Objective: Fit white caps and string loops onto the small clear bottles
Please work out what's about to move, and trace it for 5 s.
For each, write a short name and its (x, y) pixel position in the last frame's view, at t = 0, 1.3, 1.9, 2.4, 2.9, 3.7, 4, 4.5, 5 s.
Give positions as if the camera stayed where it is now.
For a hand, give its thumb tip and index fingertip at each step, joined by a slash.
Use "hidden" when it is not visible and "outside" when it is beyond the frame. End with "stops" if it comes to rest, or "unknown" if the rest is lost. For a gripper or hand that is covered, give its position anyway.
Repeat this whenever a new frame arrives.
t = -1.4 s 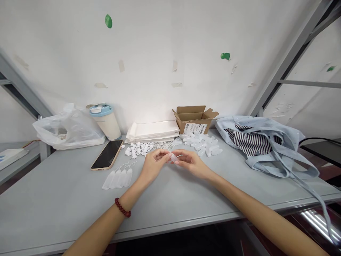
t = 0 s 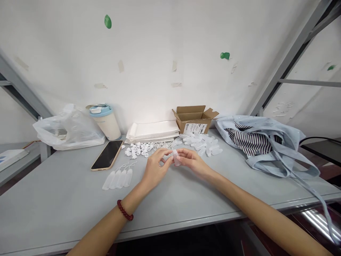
small clear bottle: (176, 158) (136, 176) stops
left hand: (172, 156)/(174, 153) (138, 183)/(140, 169) (134, 183)/(138, 170) (132, 183)/(137, 170) (141, 179)/(147, 164) (129, 182)/(137, 174) (128, 183)/(136, 175) (130, 183)/(137, 175) (143, 178)/(146, 170)
right hand: (177, 157)/(173, 154) (181, 151)/(180, 150) stops

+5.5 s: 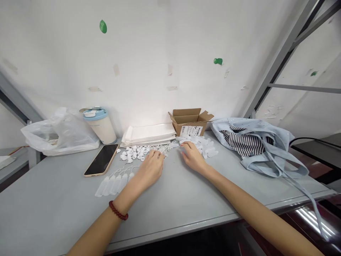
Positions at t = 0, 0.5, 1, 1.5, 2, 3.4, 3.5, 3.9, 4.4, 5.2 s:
small clear bottle: hidden hidden (172, 144) (179, 141) (165, 153) (166, 157) (166, 157) (166, 156) (168, 158) (154, 170)
white cap with string loop: hidden hidden hidden (161, 154) (152, 153) (159, 154) (159, 154) (164, 152) (167, 149) (155, 161)
left hand: (161, 161)/(165, 160) (162, 163)/(168, 159) (163, 162)/(169, 159) (164, 155)/(163, 154) (159, 150)/(159, 149) (164, 154)/(166, 156) (165, 154)/(166, 156) (167, 161)/(168, 154) (169, 165)/(171, 150) (155, 177)/(158, 163)
right hand: (183, 152)/(179, 147) (195, 151)/(185, 145) (180, 147)/(172, 150) (180, 142)/(181, 141) (166, 160)/(172, 156) (166, 163)/(161, 152) (166, 163)/(162, 152) (166, 159)/(163, 155) (169, 157)/(164, 153) (165, 164)/(162, 165)

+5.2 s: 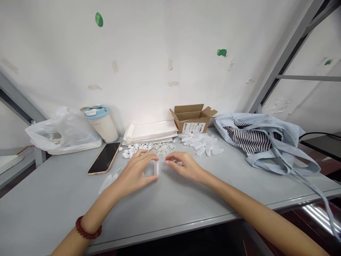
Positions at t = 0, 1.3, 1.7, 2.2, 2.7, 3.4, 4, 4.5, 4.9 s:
small clear bottle: (156, 169) (135, 181) (136, 180) hidden hidden (136, 184) stops
small clear bottle: hidden hidden hidden hidden (200, 151) (189, 146) (175, 149) (171, 154) (169, 154)
white cap with string loop: (157, 159) (140, 168) (140, 168) hidden hidden hidden hidden hidden hidden
left hand: (157, 175)/(160, 161) (137, 186)/(141, 174) (136, 186)/(142, 172) (163, 156)/(166, 157) (159, 153)/(162, 154) (156, 151)/(159, 150) (161, 146)/(160, 145) (167, 153)/(165, 151) (166, 152)/(165, 150)
right hand: (167, 162)/(164, 163) (169, 159)/(167, 161) (169, 158)/(167, 160) (185, 144)/(180, 144) (202, 155)/(196, 149) (190, 148)/(188, 146) (176, 154)/(177, 148) (172, 159)/(172, 149) (172, 161)/(165, 148)

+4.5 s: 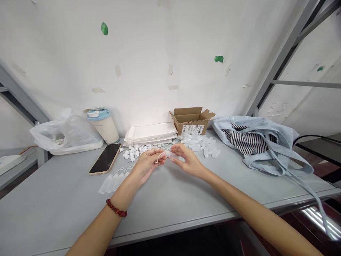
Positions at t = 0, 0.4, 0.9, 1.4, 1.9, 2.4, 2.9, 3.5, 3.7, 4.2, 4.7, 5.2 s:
small clear bottle: (170, 154) (168, 155) (169, 156) (171, 154) (173, 159) (167, 165) (144, 179) stops
white cap with string loop: (159, 157) (160, 153) (165, 153) (169, 148) (170, 149) (167, 156) (146, 169) stops
left hand: (166, 153)/(165, 152) (166, 152)/(165, 151) (167, 153)/(168, 153) (170, 156)/(171, 152) (174, 164)/(175, 151) (166, 169)/(171, 158) (143, 185)/(149, 174) (140, 184)/(148, 175) (140, 184)/(148, 175) (140, 185)/(147, 176) (157, 160)/(154, 161) (156, 143)/(156, 149)
right hand: (172, 159)/(171, 150) (171, 161)/(165, 148) (170, 161)/(166, 152) (172, 156)/(167, 153) (173, 154)/(168, 157) (168, 162)/(165, 162) (169, 158)/(167, 156) (170, 157)/(168, 155) (170, 157)/(169, 155) (170, 157)/(169, 155) (175, 152)/(173, 149) (187, 139)/(185, 139)

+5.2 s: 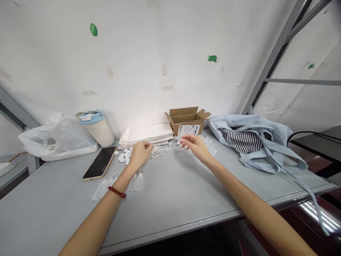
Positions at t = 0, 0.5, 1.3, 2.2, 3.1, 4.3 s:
small clear bottle: hidden hidden (183, 139) (172, 148) (165, 153) (168, 155)
white cap with string loop: (150, 146) (150, 143) (153, 146) (155, 152) (159, 155) (166, 148)
left hand: (152, 145)/(152, 151) (151, 140)/(152, 142) (157, 144)/(156, 147) (155, 150)/(153, 154) (160, 151)/(159, 156) (165, 153)/(168, 150)
right hand: (183, 140)/(181, 139) (189, 142)/(185, 140) (183, 142)/(180, 138) (174, 148)/(170, 146) (168, 158)/(163, 149) (167, 154)/(162, 153)

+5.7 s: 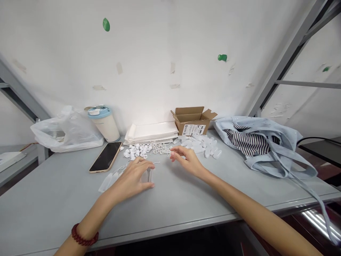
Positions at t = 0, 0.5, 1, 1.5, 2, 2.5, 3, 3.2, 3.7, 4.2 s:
small clear bottle: hidden hidden hidden hidden hidden hidden hidden hidden (183, 145) (171, 151)
left hand: (154, 183)/(156, 171) (151, 183)/(153, 171) (151, 184)/(152, 172) (150, 184)/(151, 171) (151, 185)/(153, 172) (166, 154)/(169, 157) (164, 154)/(169, 153) (162, 149)/(166, 145) (166, 149)/(165, 150) (168, 150)/(170, 150)
right hand: (171, 152)/(170, 152) (172, 153)/(170, 154) (172, 153)/(170, 154) (172, 153)/(171, 154) (172, 152)/(171, 154) (189, 144)/(186, 142) (193, 148)/(186, 145) (196, 149)/(186, 147) (189, 148)/(182, 144) (175, 155)/(168, 150)

